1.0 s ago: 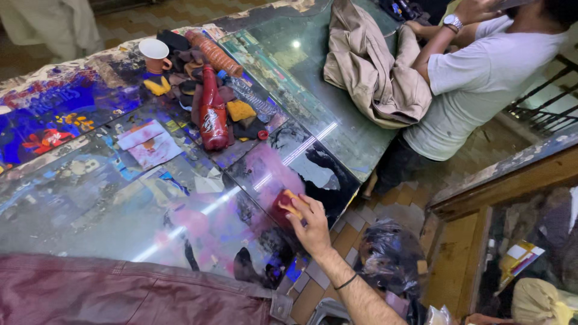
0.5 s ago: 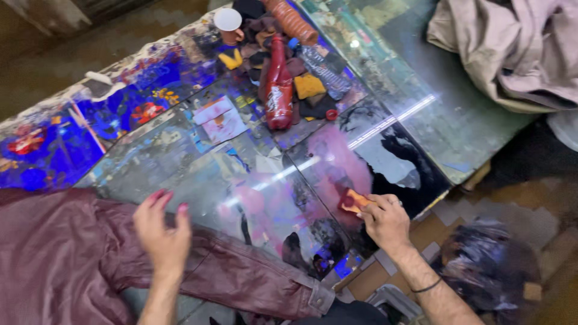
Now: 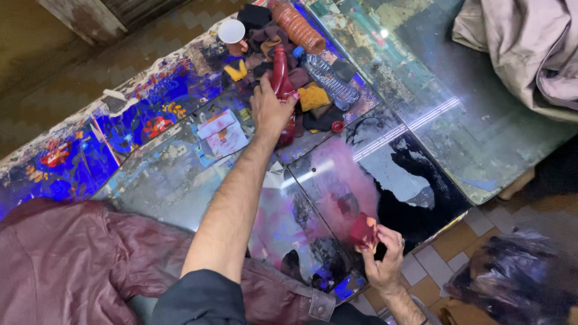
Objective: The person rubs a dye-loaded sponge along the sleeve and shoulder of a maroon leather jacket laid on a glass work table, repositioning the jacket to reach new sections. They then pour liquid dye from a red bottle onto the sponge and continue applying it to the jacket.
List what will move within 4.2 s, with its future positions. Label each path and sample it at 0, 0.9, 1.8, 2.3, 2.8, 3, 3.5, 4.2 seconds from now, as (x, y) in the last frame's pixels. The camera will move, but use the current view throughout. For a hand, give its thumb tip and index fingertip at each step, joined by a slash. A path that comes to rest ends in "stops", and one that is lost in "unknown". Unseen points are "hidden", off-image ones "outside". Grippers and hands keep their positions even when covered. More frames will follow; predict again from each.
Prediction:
red dye bottle: (284, 93) (258, 207) (274, 189) (280, 190) (283, 195) (284, 197) (285, 201) (281, 194)
left hand: (295, 100)/(264, 74) (267, 208)/(249, 185) (285, 189)/(263, 170) (291, 193)/(271, 175) stops

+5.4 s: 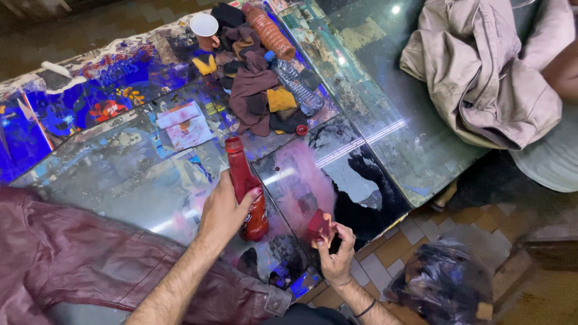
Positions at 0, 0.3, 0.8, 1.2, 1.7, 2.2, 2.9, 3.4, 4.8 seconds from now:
red dye bottle: (247, 190) (249, 193) (247, 193) (248, 191) (248, 193) (247, 193) (249, 193) (246, 182) (249, 177)
left hand: (257, 191)/(235, 173) (257, 191)/(235, 174) (255, 192)/(233, 175) (257, 193)/(236, 175) (257, 193)/(236, 178) (257, 193)/(236, 176) (258, 194)/(238, 176) (251, 192)/(247, 165) (247, 182)/(252, 161)

